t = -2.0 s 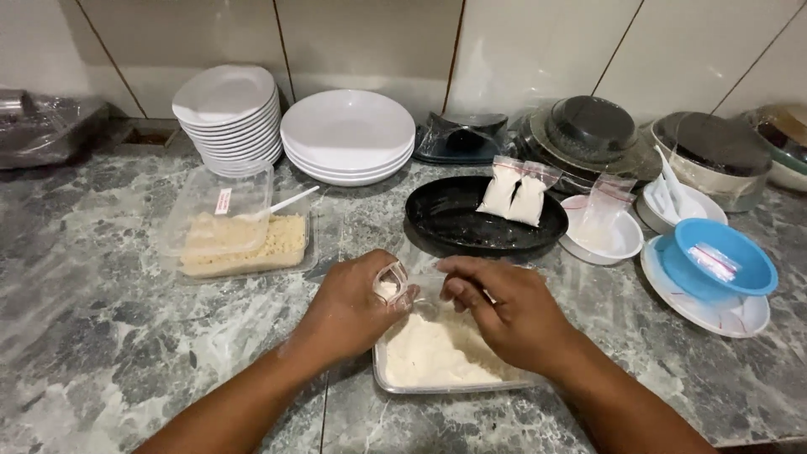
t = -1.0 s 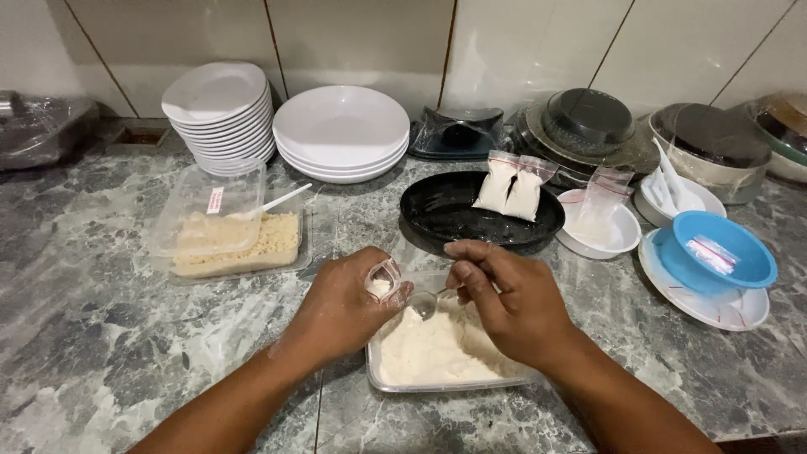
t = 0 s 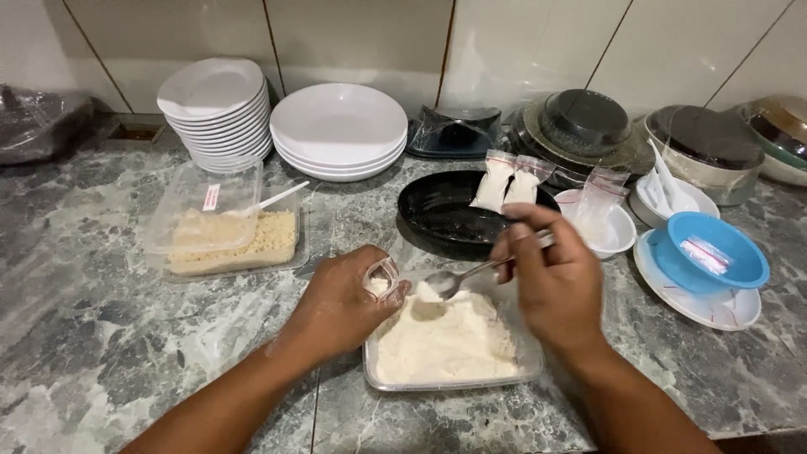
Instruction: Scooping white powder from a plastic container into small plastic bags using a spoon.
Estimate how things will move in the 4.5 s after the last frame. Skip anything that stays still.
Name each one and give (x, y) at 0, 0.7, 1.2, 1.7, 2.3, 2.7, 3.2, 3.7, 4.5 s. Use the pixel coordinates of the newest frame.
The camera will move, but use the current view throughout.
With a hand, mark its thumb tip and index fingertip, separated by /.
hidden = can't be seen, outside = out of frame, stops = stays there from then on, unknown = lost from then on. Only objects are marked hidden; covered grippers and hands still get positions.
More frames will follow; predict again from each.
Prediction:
small clear zip bag: (380, 280) (382, 281) (364, 267) (380, 280) stops
metal spoon: (477, 270) (417, 283) (456, 284) (445, 302) (473, 276) (452, 266) (435, 273) stops
left hand: (401, 302)/(392, 280) (401, 308)/(395, 284) (399, 272)/(389, 260) (407, 294)/(394, 281) (403, 299)/(394, 281) (405, 305)/(397, 278) (407, 306)/(402, 287) (402, 311)/(400, 283) (408, 300)/(401, 288)
right hand: (526, 231)/(511, 210) (460, 300)/(443, 286) (480, 263)/(469, 248) (457, 272)/(441, 259) (504, 236)/(493, 215) (494, 246)/(490, 222) (480, 283)/(464, 264) (487, 289)/(472, 266) (483, 283)/(469, 260)

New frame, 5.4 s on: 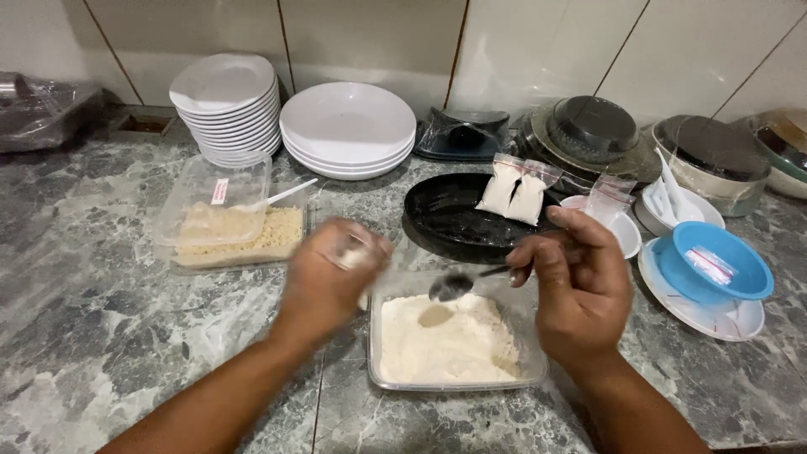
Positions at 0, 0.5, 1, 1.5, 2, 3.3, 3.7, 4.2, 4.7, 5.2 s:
small clear zip bag: (352, 252) (368, 261) (374, 266) (377, 271) stops
metal spoon: (485, 275) (429, 303) (411, 307) (453, 349) (433, 345) (500, 345) (465, 311) (447, 299) (452, 287) (481, 281)
left hand: (383, 245)/(377, 252) (402, 263)/(388, 256) (413, 275)/(398, 274) (410, 279)/(390, 276) stops
right hand: (547, 249)/(553, 220) (452, 300)/(435, 276) (443, 327)/(416, 316) (486, 313)/(466, 287) (461, 320)/(433, 291) (500, 305)/(469, 297) (480, 299)/(452, 289) (471, 303)/(447, 287) (486, 277)/(475, 263) (498, 273)/(485, 263)

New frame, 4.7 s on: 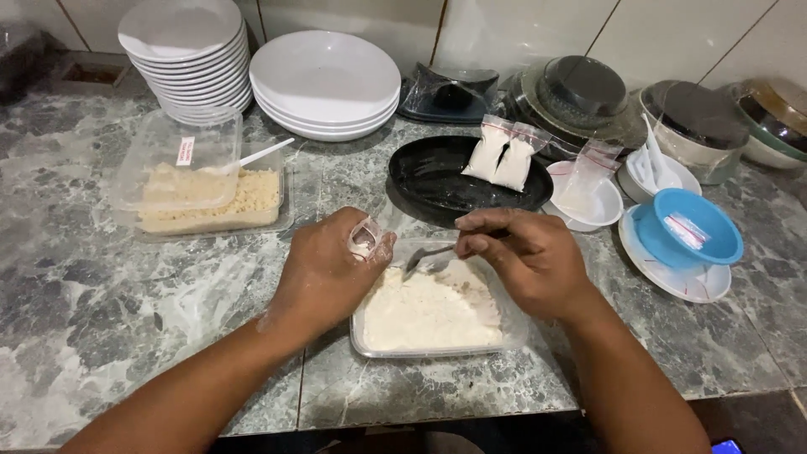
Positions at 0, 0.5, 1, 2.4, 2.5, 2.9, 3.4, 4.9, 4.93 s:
metal spoon: (439, 251) (468, 245) (452, 260) (451, 250) (451, 250) (469, 238) (459, 226) (439, 260) (443, 259)
left hand: (392, 239)/(372, 241) (391, 240)/(370, 240) (369, 283)/(384, 241) (390, 272)/(381, 251) (389, 269)/(382, 249) (388, 275)/(378, 253) (390, 282)/(383, 250) (383, 279)/(379, 252) (383, 279)/(380, 252)
right hand: (473, 241)/(463, 227) (486, 237)/(474, 226) (461, 236)/(451, 204) (470, 220)/(464, 202) (469, 221)/(462, 204) (501, 194)/(489, 177) (510, 195)/(503, 173) (455, 237)/(440, 226) (455, 237)/(441, 227)

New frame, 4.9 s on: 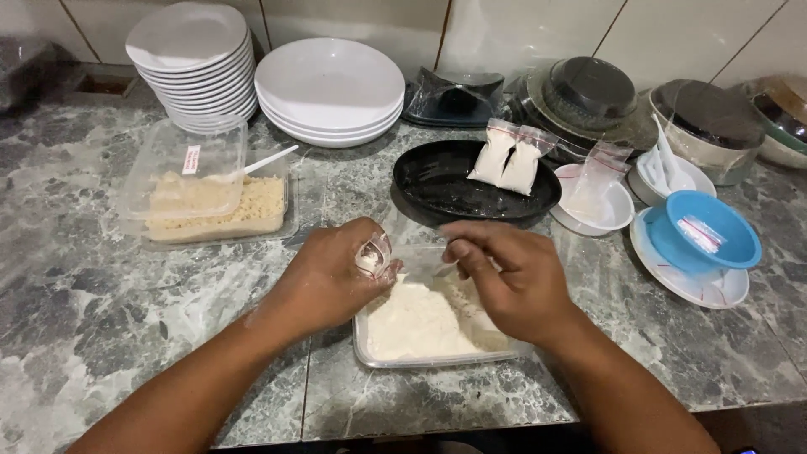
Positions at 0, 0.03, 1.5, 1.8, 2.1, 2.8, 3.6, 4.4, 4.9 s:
metal spoon: (444, 267) (448, 266) (412, 259) (473, 254) (446, 266) (444, 272) (467, 251) (443, 239) (443, 266)
right hand: (460, 244)/(444, 233) (460, 244)/(445, 233) (449, 280)/(438, 265) (530, 228)/(512, 214) (469, 238)/(455, 228) (462, 239)/(451, 228) (508, 207)/(492, 192) (500, 239)/(491, 221) (463, 239)/(449, 232)

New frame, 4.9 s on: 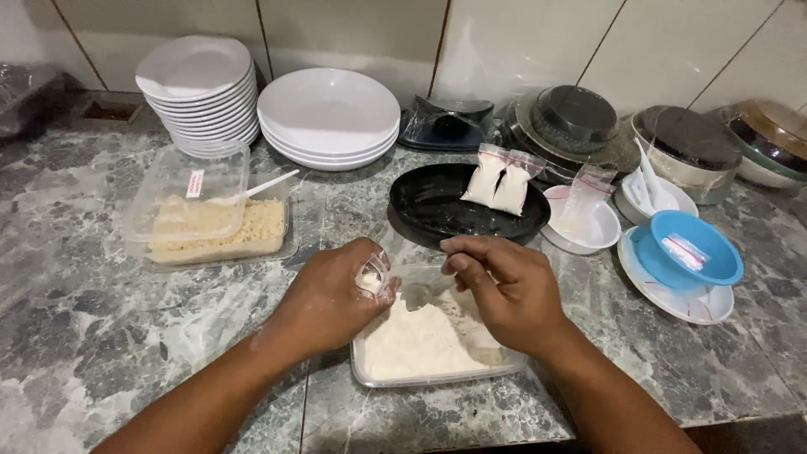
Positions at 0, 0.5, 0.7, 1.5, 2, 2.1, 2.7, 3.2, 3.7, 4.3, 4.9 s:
metal spoon: (439, 284) (455, 273) (471, 255) (462, 252) (435, 288) (436, 287) (457, 260) (410, 269) (424, 287) (446, 271) (420, 262)
right hand: (458, 258)/(445, 251) (485, 241)/(473, 226) (519, 217)/(506, 204) (519, 226)/(498, 220) (440, 255)/(428, 251) (443, 253)/(429, 250) (488, 211)/(472, 205) (445, 274)/(436, 262) (429, 258)/(421, 257) (478, 223)/(461, 215) (451, 261)/(446, 245)

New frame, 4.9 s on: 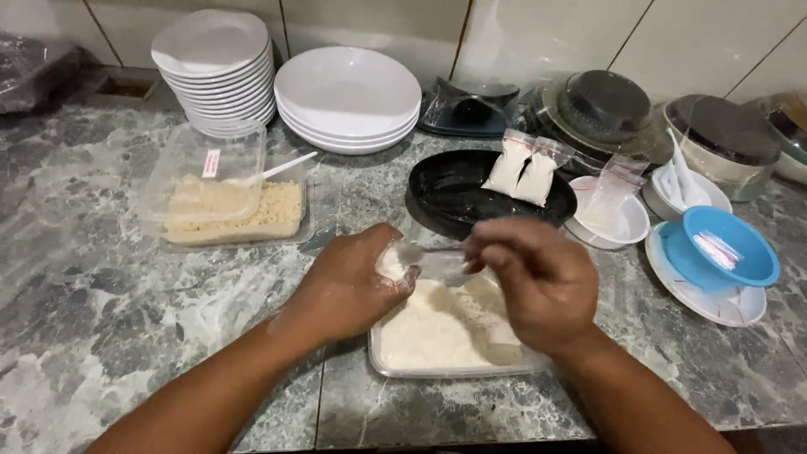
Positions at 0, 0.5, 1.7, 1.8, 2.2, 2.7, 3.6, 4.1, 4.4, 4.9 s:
small clear zip bag: (392, 262) (394, 261) (391, 262) (390, 262) (392, 261) (357, 246) (417, 261) (419, 266) (413, 278) (396, 276)
metal spoon: (444, 252) (464, 273) (484, 242) (479, 238) (426, 260) (457, 285) (519, 267) (519, 267) (519, 267) hidden
left hand: (412, 288)/(402, 261) (409, 288)/(402, 261) (409, 289)/(401, 262) (410, 290)/(400, 263) (413, 286)/(402, 260) (397, 232)/(382, 217) (450, 291)/(432, 247) (463, 297)/(430, 252) (458, 326)/(462, 236) (442, 327)/(448, 215)
right hand: (477, 252)/(471, 235) (495, 230)/(480, 224) (535, 192)/(521, 185) (530, 195)/(517, 189) (452, 279)/(439, 269) (460, 250)/(447, 240) (449, 357)/(453, 300) (437, 350)/(477, 278) (453, 321)/(476, 239) (470, 296)/(473, 256)

